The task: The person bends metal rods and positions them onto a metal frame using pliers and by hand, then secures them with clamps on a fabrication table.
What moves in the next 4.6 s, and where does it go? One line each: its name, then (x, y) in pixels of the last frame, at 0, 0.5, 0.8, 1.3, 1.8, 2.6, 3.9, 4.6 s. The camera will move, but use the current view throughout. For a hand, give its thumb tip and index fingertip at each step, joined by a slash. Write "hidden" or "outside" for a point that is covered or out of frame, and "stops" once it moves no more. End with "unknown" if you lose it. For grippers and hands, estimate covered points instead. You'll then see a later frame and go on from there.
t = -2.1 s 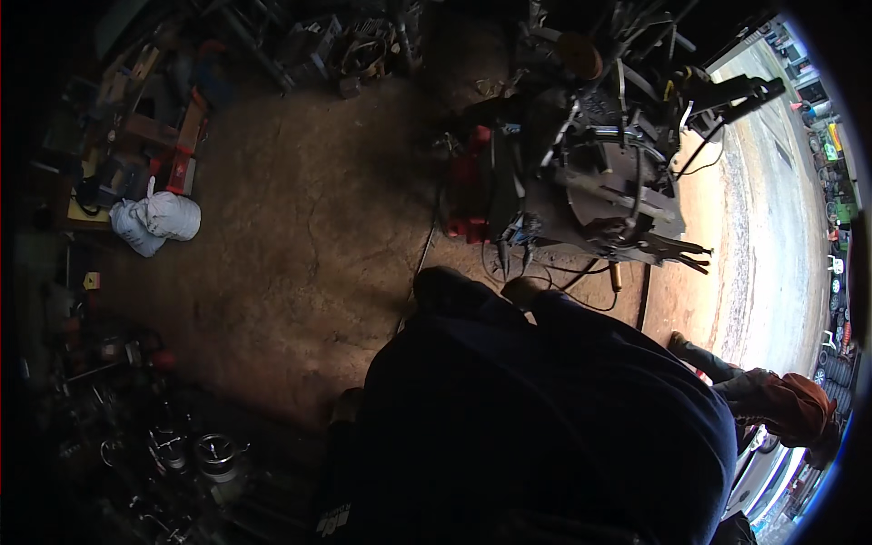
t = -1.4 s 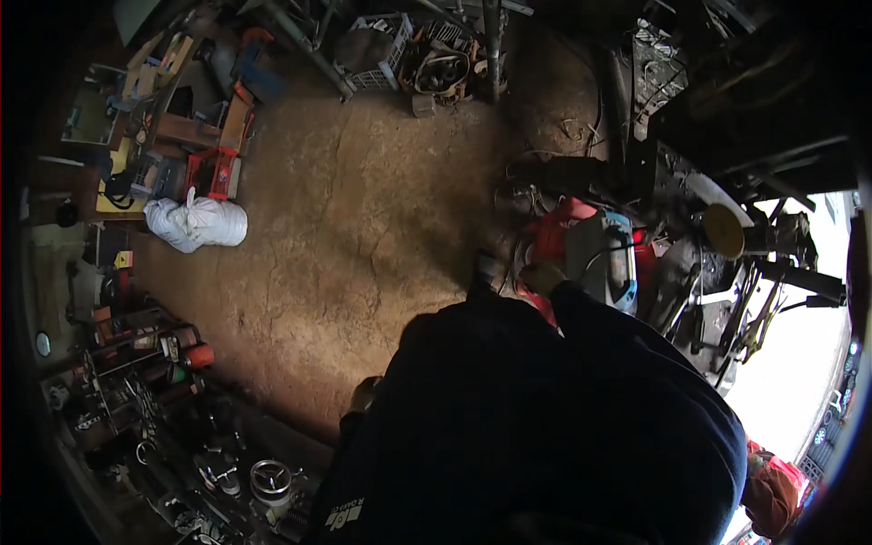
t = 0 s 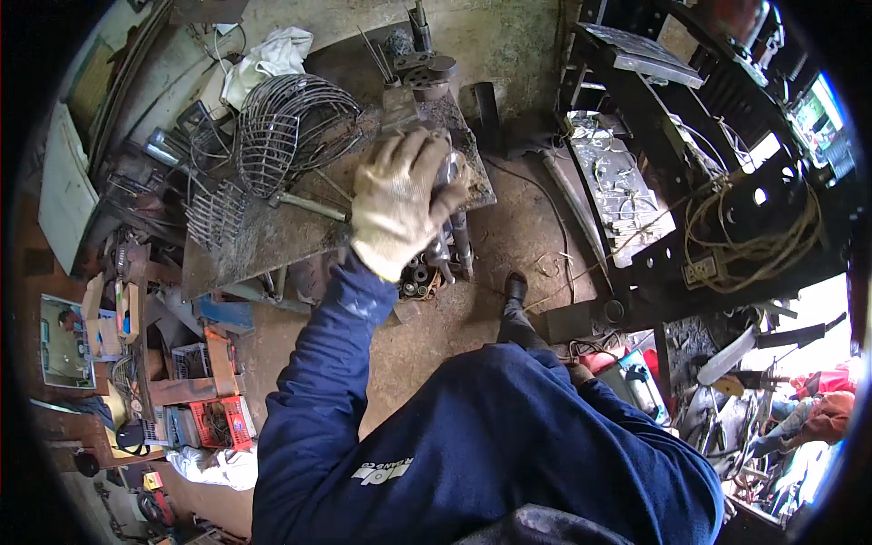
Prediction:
thin dark steel rod: hidden (378, 41) (378, 41) (378, 41) outside outside (458, 18) (489, 94)
left hand: (466, 186)/(443, 145) (476, 190)/(420, 175) (457, 164)/(412, 173) (447, 170)/(422, 162) (447, 163)/(424, 159) (389, 175)/(377, 187) (432, 128)/(417, 121) (494, 123)/(490, 138)
right hand: (558, 371)/(557, 373) (554, 238)/(554, 238) (403, 49)/(399, 44) (349, 14)/(350, 14) outside outside outside (493, 53)/(480, 62)

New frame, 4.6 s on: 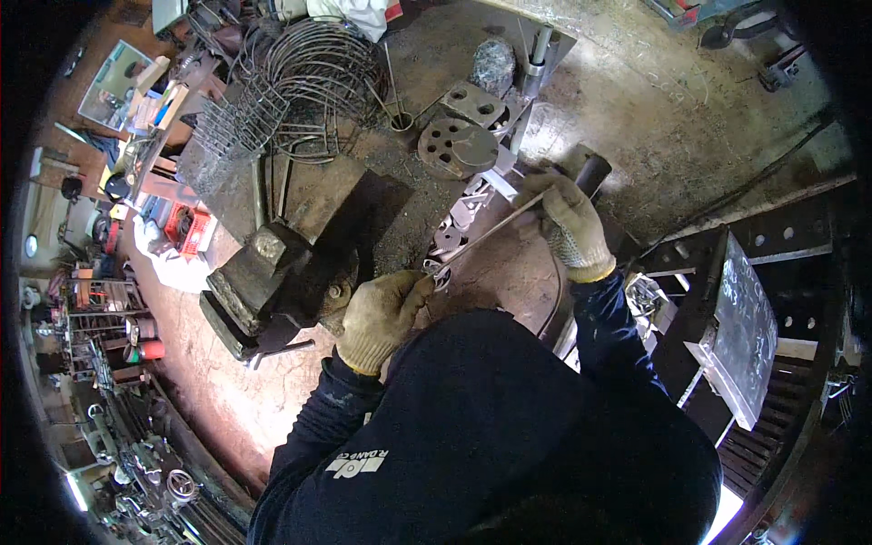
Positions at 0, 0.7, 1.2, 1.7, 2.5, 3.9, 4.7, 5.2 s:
thin dark steel rod: (490, 232) (495, 241) (469, 253) (479, 250) (624, 207) hidden hidden hidden
left hand: (427, 285)/(423, 286) (418, 268)/(417, 269) (402, 234)/(398, 235) (427, 226)/(420, 212) (721, 35)/(740, 7) unknown
right hand: (546, 191)/(525, 182) (564, 216)/(552, 215) (519, 270)/(522, 262) (507, 278)/(510, 267) (606, 220)/(595, 213) unknown

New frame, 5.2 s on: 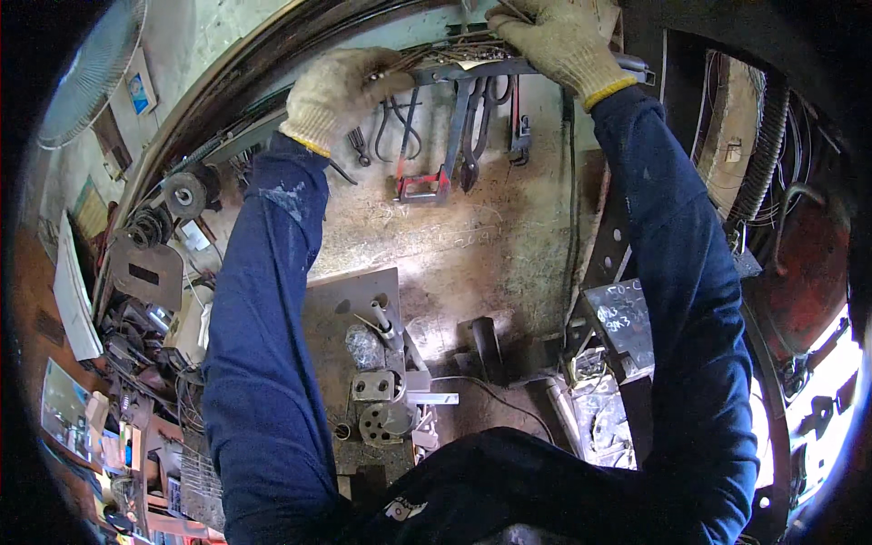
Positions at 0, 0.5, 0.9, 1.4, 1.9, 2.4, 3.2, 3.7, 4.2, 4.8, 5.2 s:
thin dark steel rod: (515, 11) (526, 1) (375, 29) outside (416, 52) (422, 26) (458, 2) (450, 18) (442, 32) outside outside
bunch of short metal rods: (429, 56) (427, 55) (391, 79) (433, 56) (415, 66) (418, 60) (428, 57) (430, 56) (417, 60) (431, 53) (429, 54)
right hand: (498, 20)/(505, 10) (504, 9)/(508, 0) (386, 56)/(408, 39) (429, 31)/(439, 8) (441, 72)/(449, 48) (459, 39)/(473, 27) outside (480, 15)/(474, 2) (469, 50)/(489, 25) (506, 5)/outside (490, 10)/(505, 3)

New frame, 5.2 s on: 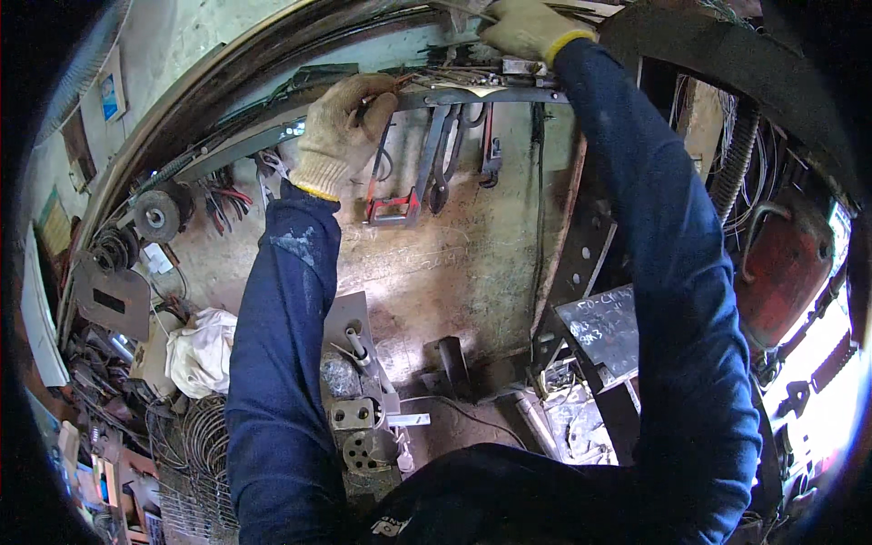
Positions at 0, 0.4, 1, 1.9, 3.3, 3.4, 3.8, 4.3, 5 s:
thin dark steel rod: (463, 10) (422, 45) (408, 66) (488, 22) (355, 67) (354, 73) (386, 47) hidden hidden
bunch of short metal rods: (422, 76) (415, 77) (409, 80) (421, 76) (366, 99) (369, 95) (379, 98) stops
rusty brown metal rod: hidden hidden hidden hidden hidden hidden hidden (428, 30) (412, 47)
left hand: (388, 97)/(386, 83) (389, 99)/(388, 84) (387, 98)/(388, 83) (389, 92)/(387, 83) (375, 101)/(366, 71) (382, 100)/(363, 62) (387, 98)/(374, 56) (385, 98)/(384, 80) (382, 101)/(383, 84)
right hand: (483, 35)/(496, 28) (447, 63)/(463, 45) (435, 82)/(442, 62) (537, 10)/(543, 13) (386, 103)/(379, 71) (384, 104)/(375, 76) (398, 51)/(389, 31) outside (437, 6)/outside

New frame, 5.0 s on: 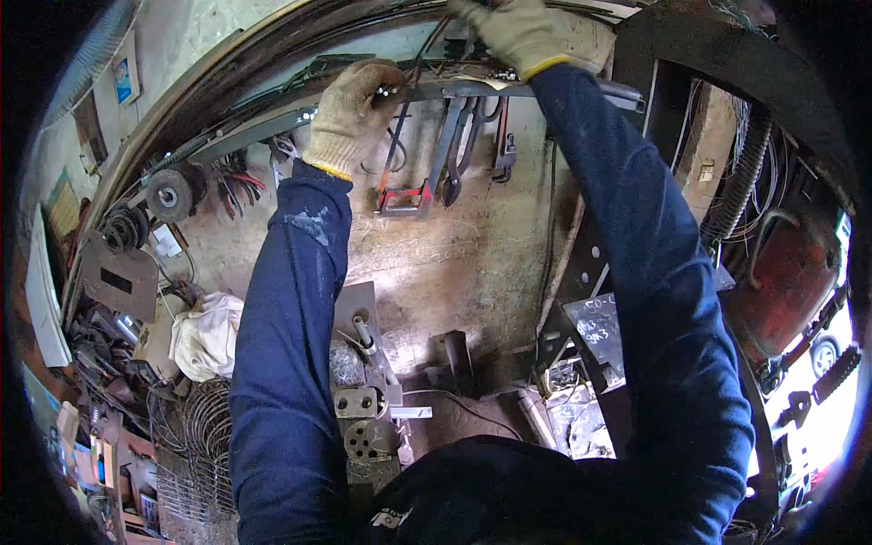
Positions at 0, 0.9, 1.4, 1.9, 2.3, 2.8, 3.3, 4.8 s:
thin dark steel rod: hidden (566, 20) (467, 28) (391, 44) (343, 60) (401, 28) (456, 6) (356, 58)
rusty brown metal rod: (433, 40) (409, 9) (411, 6) (342, 31) (330, 41) (334, 42) (330, 41) (286, 48)
left hand: (403, 91)/(404, 74) (375, 92)/(379, 43) (377, 22)/outside (339, 73)/(338, 73) (334, 83)/(330, 87) (340, 73)/(342, 73) (336, 75)/(335, 75) (300, 83)/(305, 83)
right hand: (459, 0)/outside outside outside (410, 68)/(419, 54) (390, 92)/(415, 73) (449, 9)/(470, 1) outside (395, 95)/(394, 71)

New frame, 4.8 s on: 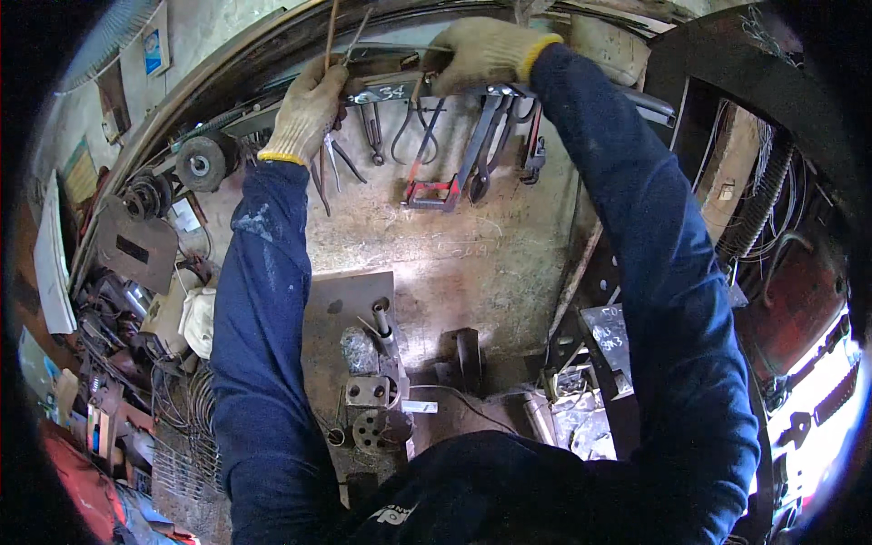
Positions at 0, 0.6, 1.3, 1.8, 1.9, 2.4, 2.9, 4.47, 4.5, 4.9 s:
thin dark steel rod: (402, 46) (438, 32) (383, 69) (445, 43) (452, 38) (414, 41) (445, 66) (484, 18) (485, 19) (447, 42)
right hand: (439, 87)/(437, 63) (480, 55)/(484, 44) (432, 77)/(433, 58) (485, 4)/outside outside (449, 62)/(445, 43) (483, 86)/(474, 59) outside outside (484, 59)/(484, 45)

